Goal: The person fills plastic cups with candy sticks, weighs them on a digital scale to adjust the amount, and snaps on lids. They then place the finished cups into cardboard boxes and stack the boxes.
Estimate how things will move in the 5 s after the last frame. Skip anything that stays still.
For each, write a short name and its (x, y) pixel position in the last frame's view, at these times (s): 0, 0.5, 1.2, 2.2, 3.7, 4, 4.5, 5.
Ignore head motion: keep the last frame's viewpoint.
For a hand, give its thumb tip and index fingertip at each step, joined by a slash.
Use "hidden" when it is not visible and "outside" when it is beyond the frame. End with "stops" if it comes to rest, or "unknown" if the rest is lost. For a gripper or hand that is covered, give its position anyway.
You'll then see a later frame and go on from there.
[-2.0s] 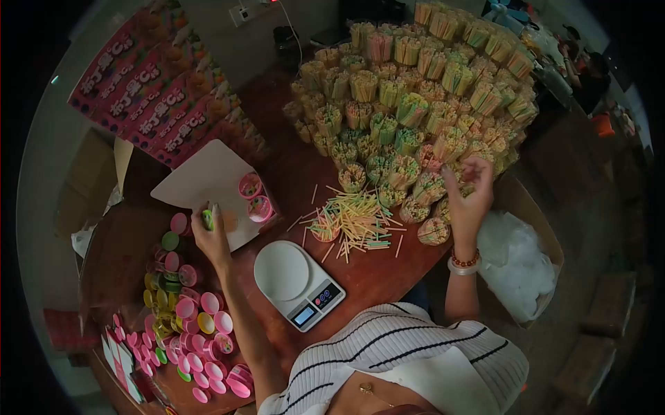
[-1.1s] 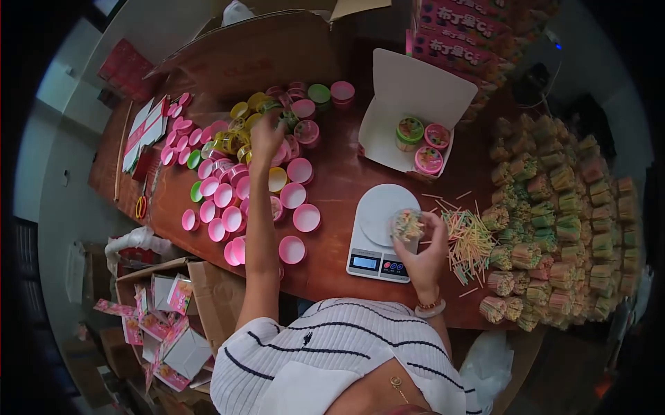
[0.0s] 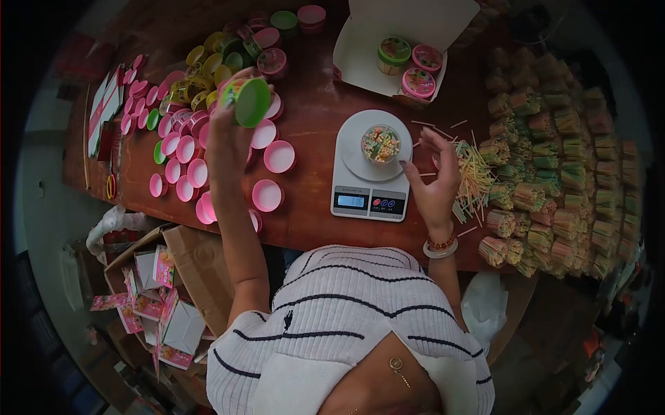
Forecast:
clear cup of candy sticks: (380, 145) (380, 145) (380, 145) (403, 164) (432, 152) (381, 51) (389, 74) (389, 74)
green plastic lid: (246, 102) (269, 124) (241, 133) (379, 149) (422, 129) (378, 45) (390, 66) (390, 66)
clear cup of candy sticks: hidden hidden hidden hidden hidden (518, 253) (527, 216) (378, 142)
left hand: (229, 101)/(248, 71) (262, 126)/(279, 90) (232, 134)/(247, 101) (397, 152)/(398, 129) (431, 143)/(441, 108) (392, 44)/(371, 29) (366, 57)/(373, 55) (236, 68)/(223, 62)
right hand: (411, 158)/(428, 132) (374, 150)/(374, 143) (485, 166)/(487, 162) (407, 174)/(406, 148) (445, 189)/(431, 188) (527, 239)/(539, 246) (521, 188)/(543, 200) (374, 160)/(407, 130)

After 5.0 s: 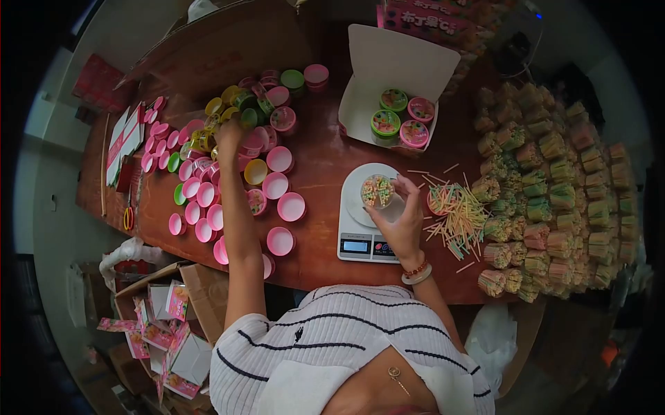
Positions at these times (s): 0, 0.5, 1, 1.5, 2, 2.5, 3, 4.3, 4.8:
clear cup of candy sticks: (377, 192) (377, 191) (377, 191) (381, 194) (399, 203) (403, 200) (382, 201) (383, 214) (391, 209)
yellow plastic lid: hidden hidden (227, 127) (314, 218) hidden hidden hidden (355, 206) (328, 209)
left hand: (251, 122)/(239, 116) (245, 135)/(239, 122) (213, 128)/(220, 116) (286, 188)/(310, 179) (390, 222)/(398, 182) (393, 218)/(399, 180) (379, 220)/(368, 188) (386, 238)/(370, 210) (382, 227)/(369, 201)
right hand: (373, 208)/(400, 180) (452, 226)/(474, 212) (444, 224)/(455, 211) (370, 204)/(384, 167) (431, 185)/(401, 171) (432, 184)/(411, 166) (402, 180)/(384, 164) (406, 195)/(379, 189) (409, 189)/(386, 177)

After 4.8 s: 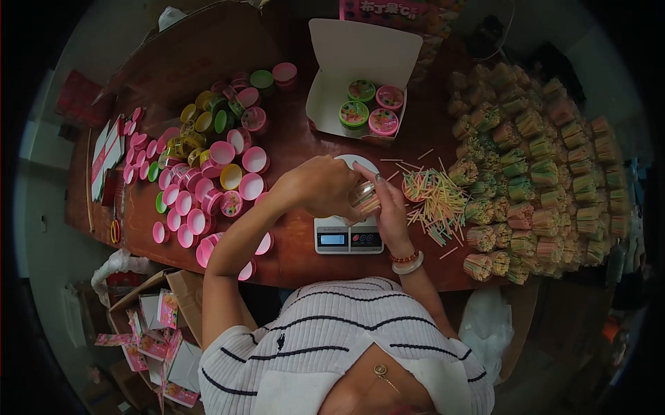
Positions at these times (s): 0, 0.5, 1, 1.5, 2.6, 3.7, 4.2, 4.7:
clear cup of candy sticks: (363, 198) (358, 196) (352, 197) (352, 197) (352, 197) (368, 207) (370, 209) (374, 207)
yellow plastic lid: (298, 203) (274, 208) (252, 212) (259, 197) (244, 197) (344, 194) (350, 195) (362, 198)
left hand: (353, 217)/(339, 192) (348, 214)/(351, 180) (232, 189)/(248, 178) (235, 195)/(252, 169) (220, 198)/(241, 173) (355, 196)/(355, 178) (361, 195)/(363, 166) (381, 205)/(379, 168)
right hand: (379, 177)/(355, 166) (405, 169)/(396, 152) (443, 189)/(445, 175) (416, 190)/(416, 175) (440, 191)/(442, 179) (357, 218)/(375, 189) (407, 201)/(370, 189) (403, 201)/(382, 183)

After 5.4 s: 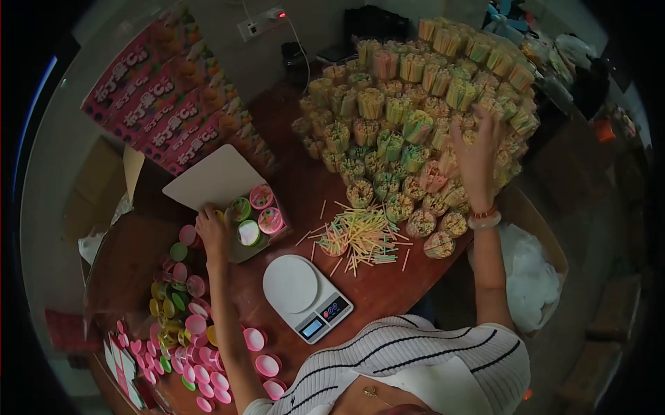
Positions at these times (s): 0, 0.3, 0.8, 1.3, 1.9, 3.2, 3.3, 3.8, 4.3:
clear cup of candy sticks: (246, 239) (228, 222) (227, 228) stops
clear cup of candy sticks: hidden (492, 111) (300, 273) (291, 281) (291, 281) (300, 278) (297, 281) (281, 302) (281, 304)
green plastic lid: hidden hidden hidden (175, 287) (159, 297) hidden hidden hidden (253, 343)
left hand: (226, 212)/(216, 205) (223, 229)/(211, 217) (182, 285)/(168, 281) (185, 284)/(166, 280) (147, 302)/(152, 282) (308, 298)/(282, 278) (308, 300)/(282, 279) (296, 307)/(270, 293) (239, 328)/(238, 314)
right hand: (451, 126)/(475, 110) (478, 106)/(509, 99) (304, 288)/(293, 249) (344, 258)/(348, 222) (314, 277)/(307, 246) (302, 252)/(283, 254) (295, 257)/(277, 256) (271, 293)/(255, 282) (344, 217)/(334, 207)

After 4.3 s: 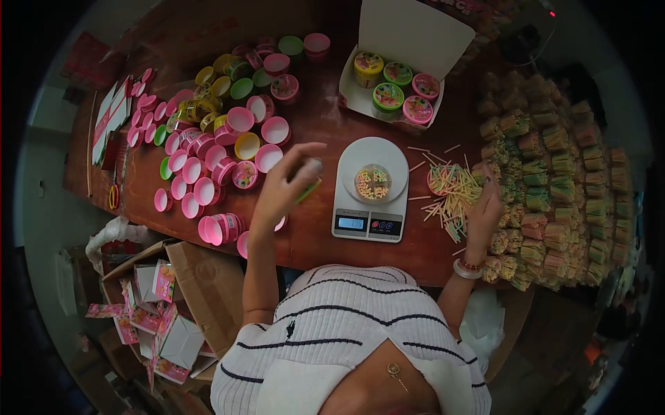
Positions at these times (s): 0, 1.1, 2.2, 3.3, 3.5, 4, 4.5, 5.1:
clear cup of candy sticks: (372, 183) (372, 183) (372, 183) (390, 188) (392, 185) (395, 212) (405, 206) (384, 215)
green plastic lid: (306, 191) (288, 174) (275, 175) (369, 172) (372, 172) (383, 188) (401, 195) (371, 212)
left hand: (312, 165)/(320, 151) (274, 166)/(288, 142) (256, 166)/(272, 144) (383, 169)/(390, 144) (387, 165)/(394, 142) (391, 203)/(409, 169) (408, 206)/(420, 163) (369, 231)/(383, 175)
right hand: (491, 182)/(484, 164) (375, 192)/(373, 185) (475, 184)/(477, 180) (376, 201)/(397, 176) (370, 199)/(397, 168) (411, 196)/(370, 182) (422, 189)/(403, 167) (359, 184)/(330, 199)

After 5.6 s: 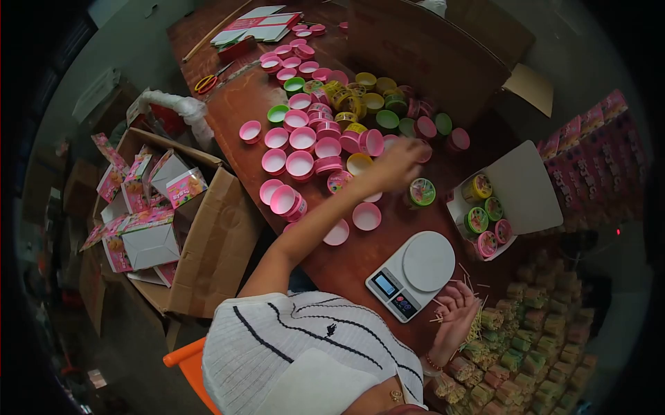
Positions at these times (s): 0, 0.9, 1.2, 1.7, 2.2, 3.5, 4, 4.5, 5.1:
clear cup of candy sticks: hidden (500, 414) outside (443, 269) (443, 269) (462, 304) (466, 298) (449, 277) (453, 277)
yellow plastic lid: hidden (356, 95) (360, 99) (406, 217) (389, 230) hidden hidden hidden (415, 253)
left hand: (410, 166)/(424, 147) (366, 102)/(356, 94) (365, 115)/(365, 92) (390, 195)/(420, 189) (389, 211)/(400, 207) (443, 302)/(474, 288) (445, 303)/(470, 280) (424, 285)/(445, 255) (434, 242)/(441, 235)
right hand: (481, 301)/(461, 285) (503, 404)/outside (497, 405)/outside (425, 278)/(467, 267) (471, 293)/(485, 286) (483, 304)/(475, 278) (485, 298)/(481, 275) (475, 272)/(464, 251) (492, 316)/(493, 311)

